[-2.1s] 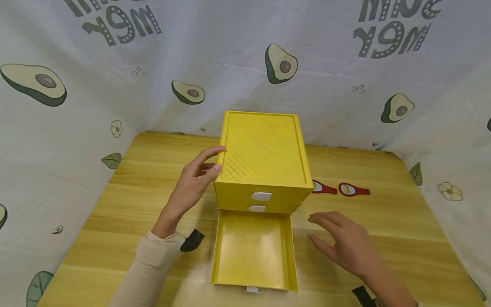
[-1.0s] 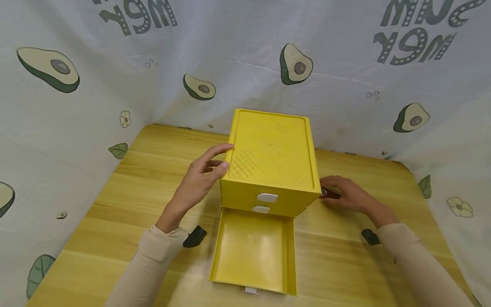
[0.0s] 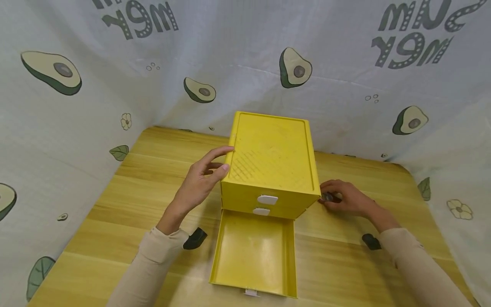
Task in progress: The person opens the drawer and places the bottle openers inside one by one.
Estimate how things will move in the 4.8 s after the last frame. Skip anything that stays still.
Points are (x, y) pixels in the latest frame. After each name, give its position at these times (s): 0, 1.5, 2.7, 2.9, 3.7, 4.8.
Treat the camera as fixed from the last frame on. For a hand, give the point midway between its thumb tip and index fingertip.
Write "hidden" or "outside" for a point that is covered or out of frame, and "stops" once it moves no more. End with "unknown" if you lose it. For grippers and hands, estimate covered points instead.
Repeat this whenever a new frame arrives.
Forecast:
red bottle opener: (330, 198) (320, 238) (257, 247) (249, 247) (231, 247) (235, 249)
right hand: (332, 200) (319, 242) (259, 256) (251, 256) (236, 252) (276, 235)

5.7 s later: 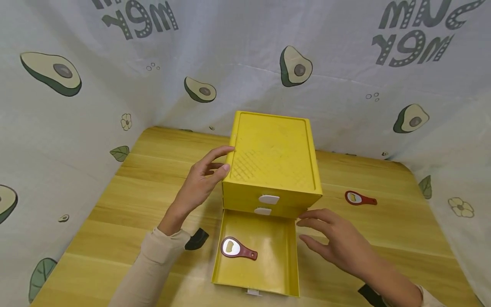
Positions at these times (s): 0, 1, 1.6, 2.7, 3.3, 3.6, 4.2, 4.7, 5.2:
red bottle opener: (359, 199) (359, 199) (359, 198) (355, 199) (355, 202) (354, 202) (354, 204) (354, 206) (348, 209)
right hand: (308, 232) (349, 205) (362, 200) (356, 202) (356, 201) (355, 202) (354, 203) (353, 206) (347, 210)

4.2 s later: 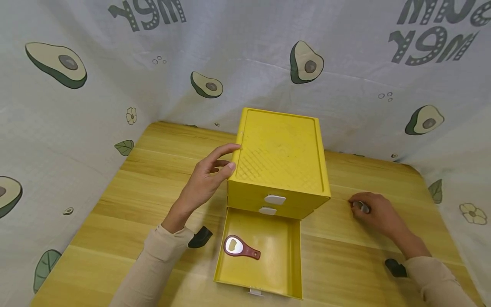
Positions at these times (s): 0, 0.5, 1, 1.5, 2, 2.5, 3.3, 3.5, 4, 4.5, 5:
red bottle opener: (363, 207) (362, 209) (356, 212) (348, 217) (338, 227) (323, 236) (283, 244) (280, 243) (275, 241) stops
right hand: (362, 206) (361, 209) (355, 213) (346, 216) (334, 225) (318, 235) (279, 246) (276, 246) (271, 244) (274, 241) (283, 256)

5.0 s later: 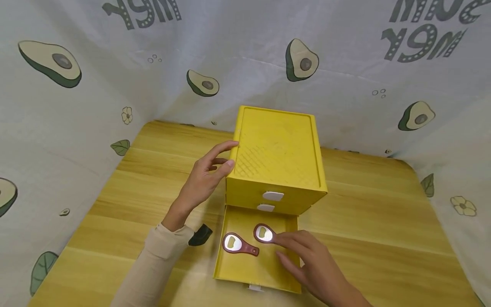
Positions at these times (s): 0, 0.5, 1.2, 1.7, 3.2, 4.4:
yellow plastic drawer: (259, 248) (259, 248) (259, 248) (259, 248) (260, 225) (260, 213)
right hand: (282, 251) (286, 290) (274, 304) outside (270, 259) (274, 223)

